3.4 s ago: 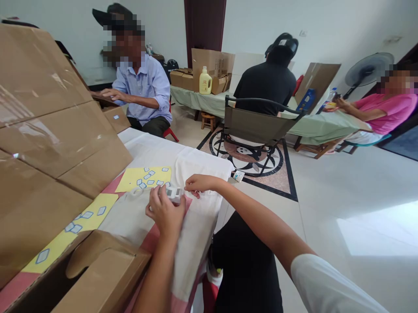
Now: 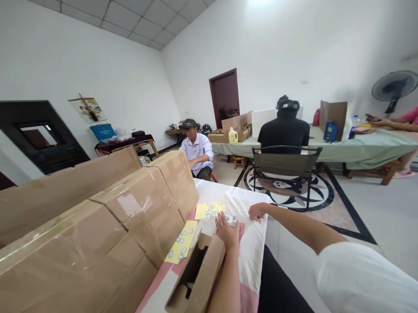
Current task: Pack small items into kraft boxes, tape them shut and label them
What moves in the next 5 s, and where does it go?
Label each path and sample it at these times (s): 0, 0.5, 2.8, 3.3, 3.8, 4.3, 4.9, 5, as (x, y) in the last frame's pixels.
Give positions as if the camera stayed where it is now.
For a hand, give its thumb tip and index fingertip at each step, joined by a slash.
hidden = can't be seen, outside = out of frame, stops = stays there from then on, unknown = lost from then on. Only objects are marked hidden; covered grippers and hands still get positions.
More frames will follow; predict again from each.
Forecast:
kraft box with teal item: (198, 274) (198, 274) (175, 294) (168, 287) (163, 291) (168, 296) stops
strip of clear tape: (243, 217) hidden hidden outside outside outside (168, 301) (167, 303)
left hand: (234, 223)/(222, 213) (235, 222)/(226, 215) outside outside outside (167, 310)/outside (168, 303)/outside (168, 304)/outside
right hand: (243, 212)/(244, 211) (253, 198)/(256, 198) (192, 277)/(182, 264) outside (171, 299)/(155, 280) (174, 301)/(161, 292) (174, 299)/(156, 299) (177, 298)/(155, 305)

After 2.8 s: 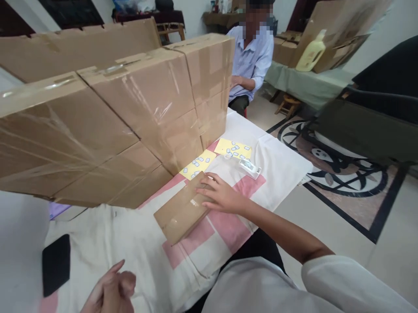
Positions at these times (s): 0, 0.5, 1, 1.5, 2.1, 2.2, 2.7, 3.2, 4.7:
kraft box with teal item: (184, 210) (179, 209) (173, 210) (178, 206) (178, 204) (178, 204) (180, 206) (179, 206) (180, 209)
strip of clear tape: hidden (161, 298) (187, 257) (180, 235) (177, 212) (177, 212) (175, 218) (172, 218) (184, 229)
left hand: (122, 267)/(124, 268) (150, 261)/(158, 257) (179, 238)/(189, 237) (176, 219)/(188, 227) (177, 214)/(181, 231) (177, 214)/(183, 229) (179, 214)/(184, 230) (177, 213)/(185, 230) (188, 231)/(197, 242)
right hand: (202, 206)/(195, 190) (189, 241)/(178, 237) (180, 222)/(167, 199) (182, 214)/(173, 201) (183, 212)/(168, 205) (185, 212)/(166, 209) (185, 212)/(171, 209) stops

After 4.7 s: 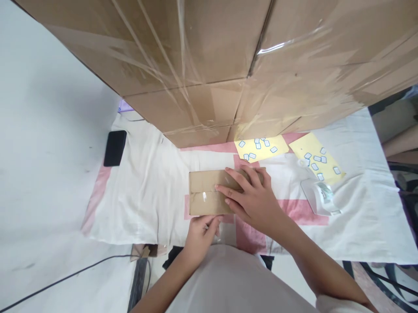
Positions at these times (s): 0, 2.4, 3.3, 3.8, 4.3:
kraft box with teal item: (224, 191) (244, 217) (388, 110) (395, 121) (395, 121)
kraft box with rounded flaps: hidden hidden hidden (132, 86) (136, 75)
purple tissue pack: (125, 106) (125, 106) (125, 106) (125, 106) (126, 97)
left hand: (219, 216)/(221, 231) (203, 210)/(204, 213) (211, 202)/(211, 201) (138, 149)/(133, 142) (142, 111)/(131, 101)
right hand: (228, 197)/(217, 187) (289, 271)/(303, 232) (399, 87)/(411, 92) (306, 126)/(296, 120) (106, 96)/(120, 66)

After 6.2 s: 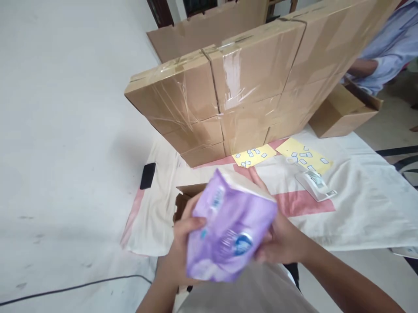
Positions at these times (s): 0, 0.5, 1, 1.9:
kraft box with rounded flaps: (186, 200) (177, 211) (197, 209) (197, 199)
purple tissue pack: (230, 226) (203, 209) (202, 207) (207, 204)
right hand: (256, 256)/(245, 181) (204, 203)/(192, 173) (215, 215)/(189, 201) (240, 217)/(231, 210)

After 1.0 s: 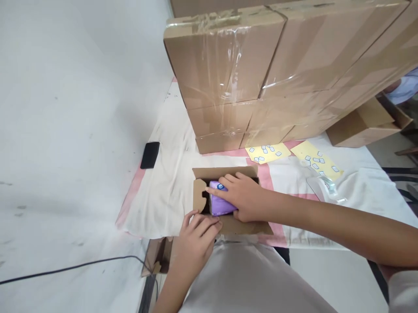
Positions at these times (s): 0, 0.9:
kraft box with rounded flaps: (229, 202) (231, 190)
left hand: (213, 228)/(223, 226) (200, 211)/(201, 195)
right hand: (235, 208)/(208, 190) (273, 216)/(257, 206)

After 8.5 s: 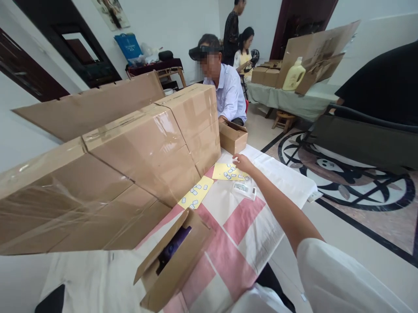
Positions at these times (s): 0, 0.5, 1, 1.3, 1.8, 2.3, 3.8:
small white label roll: (234, 160) (245, 162) (274, 177) (291, 169) (292, 170) (261, 191) (225, 149)
right hand: (233, 163)/(231, 161) (243, 160)/(243, 157) (278, 179)/(278, 176) (297, 168)/(298, 165) (298, 171)/(299, 166) (267, 194)/(265, 184) (230, 151)/(223, 147)

